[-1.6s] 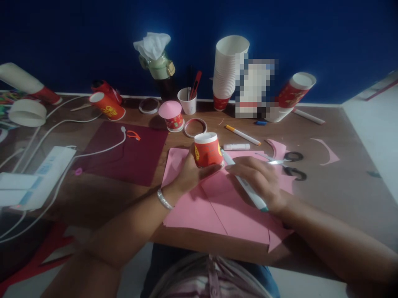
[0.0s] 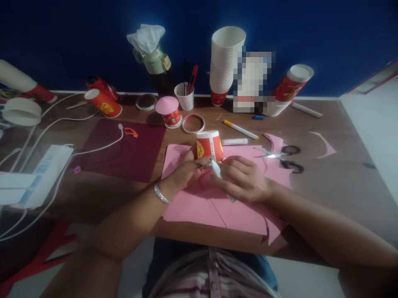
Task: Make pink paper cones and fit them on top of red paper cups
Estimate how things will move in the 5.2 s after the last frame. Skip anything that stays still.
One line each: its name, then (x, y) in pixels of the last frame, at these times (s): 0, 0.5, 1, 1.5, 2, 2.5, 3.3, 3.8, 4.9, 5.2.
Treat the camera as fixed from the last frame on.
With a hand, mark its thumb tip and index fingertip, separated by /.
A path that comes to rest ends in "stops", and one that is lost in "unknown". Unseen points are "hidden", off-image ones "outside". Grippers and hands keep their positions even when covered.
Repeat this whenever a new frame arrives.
white marker with teal end: (221, 176) (236, 168) (251, 163) (255, 168) (241, 181) (231, 179) (239, 173) (242, 169) (243, 179) (230, 183)
left hand: (216, 159)/(213, 148) (216, 162)/(216, 153) (207, 156)/(214, 144) (206, 160)/(212, 147) (225, 170)/(212, 150) (225, 171)/(211, 147) (224, 166)/(214, 149) (223, 166)/(215, 152) (220, 165)/(211, 150) (223, 168)/(208, 152)
right hand: (218, 180)/(211, 181) (222, 167)/(216, 158) (237, 160)/(237, 150) (235, 162)/(237, 159) (227, 173)/(223, 172) (229, 173)/(217, 171) (227, 166)/(223, 164) (229, 163)/(226, 161) (228, 171)/(225, 171) (228, 177)/(215, 175)

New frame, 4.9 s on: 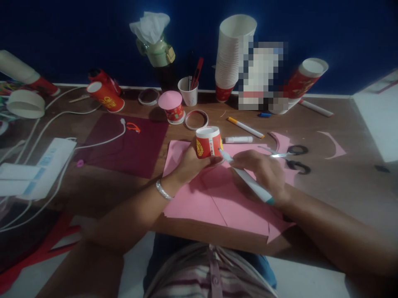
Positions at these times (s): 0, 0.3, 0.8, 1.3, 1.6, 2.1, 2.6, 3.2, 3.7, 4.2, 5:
white marker with teal end: (248, 178) (233, 182) (232, 179) (231, 181) (231, 182) (235, 177) (238, 174) (239, 174) (240, 175) (236, 184) (231, 180)
right hand: (232, 169)/(229, 169) (231, 176)/(219, 173) (232, 171)/(218, 168) (232, 173)/(219, 171) (231, 174)/(218, 173) (234, 170)/(222, 169) (235, 168)/(223, 165) (234, 168)/(223, 165) (234, 168)/(224, 166) (233, 175)/(221, 173) (232, 173)/(218, 170)

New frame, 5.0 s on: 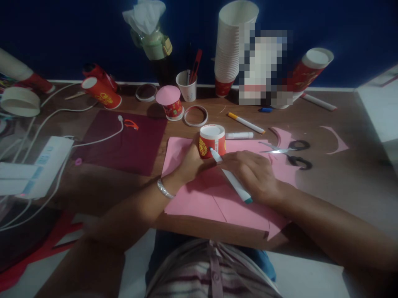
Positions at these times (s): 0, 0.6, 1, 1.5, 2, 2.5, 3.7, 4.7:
white marker with teal end: (231, 176) (237, 171) (240, 170) (240, 169) (239, 178) (239, 174) (238, 177) (242, 171)
right hand: (232, 170)/(218, 167) (235, 165)/(223, 161) (238, 162)/(224, 159) (236, 163)/(224, 158) (234, 171)/(223, 168) (237, 167)/(222, 163) (235, 168)/(224, 168) (237, 163)/(227, 161)

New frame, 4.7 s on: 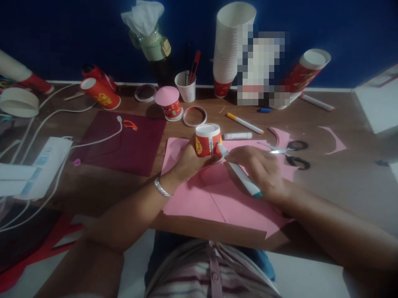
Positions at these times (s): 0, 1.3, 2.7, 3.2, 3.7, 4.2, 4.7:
red paper cup with gold emblem: (208, 141) (205, 139) (206, 141) (211, 138) stops
white marker with teal end: (240, 171) (239, 175) (234, 144) (237, 140) (236, 141) (236, 142) (234, 144)
left hand: (225, 160)/(213, 149) (218, 154)/(212, 146) (218, 152)/(217, 142) (204, 138)/(215, 131) (210, 144)/(208, 122) (215, 153)/(213, 128) (223, 159)/(208, 126)
right hand: (235, 163)/(225, 161) (238, 166)/(224, 165) (224, 160)/(226, 139) (219, 161)/(228, 134) (217, 163)/(227, 132) (220, 162)/(227, 131) (221, 158)/(225, 130)

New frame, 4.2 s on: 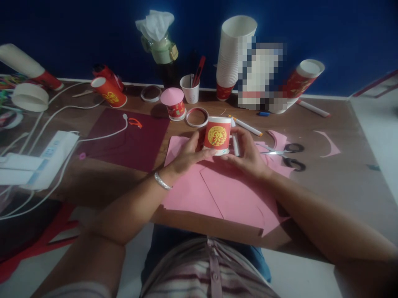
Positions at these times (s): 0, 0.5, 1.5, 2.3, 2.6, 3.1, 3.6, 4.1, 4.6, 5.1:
red paper cup with gold emblem: (217, 137) (215, 135) (222, 142) (211, 142) (212, 144) (215, 146) (211, 142) (218, 155) stops
white marker with teal end: (236, 141) (233, 143) (241, 146) (244, 137) (241, 133) (241, 130) (239, 131) (244, 128) (216, 130) (211, 124)
left hand: (215, 150)/(214, 128) (223, 157)/(210, 125) (211, 142)/(214, 132) (218, 150)/(213, 137) (223, 157)/(214, 134) (223, 159)/(217, 135) (210, 146)/(210, 143) (218, 167)/(224, 143) (201, 133)/(199, 134) (205, 135)/(201, 129)
right hand: (220, 158)/(228, 130) (221, 155)/(226, 129) (227, 152)/(224, 130) (233, 140)/(234, 132) (227, 145)/(232, 125) (237, 138)/(231, 126) (237, 133)/(234, 133) (240, 127)/(238, 130) (220, 133)/(218, 133) (216, 128)/(217, 127)

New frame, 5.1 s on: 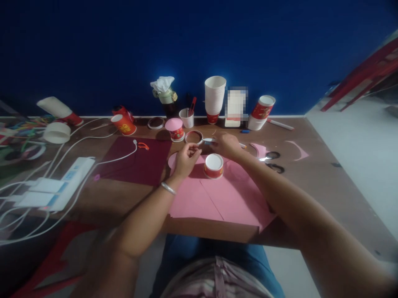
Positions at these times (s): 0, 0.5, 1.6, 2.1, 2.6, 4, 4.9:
white marker with teal end: (206, 142) (196, 145) (205, 144) (206, 144) (215, 144) (208, 146) (202, 149)
white marker cap: (221, 150) (221, 150) (221, 150) (221, 150) (221, 150) (216, 135) (209, 147)
left hand: (202, 150)/(198, 146) (197, 144)/(198, 144) (195, 143)/(191, 138) (194, 144)/(194, 145) (199, 151)/(202, 149) (201, 155)/(203, 149) (206, 152)/(205, 147)
right hand: (210, 145)/(211, 144) (205, 142)/(205, 140) (209, 146)/(207, 145) (213, 140)/(212, 138) (243, 144)/(240, 144) (222, 134)/(219, 135) (211, 143)/(214, 150)

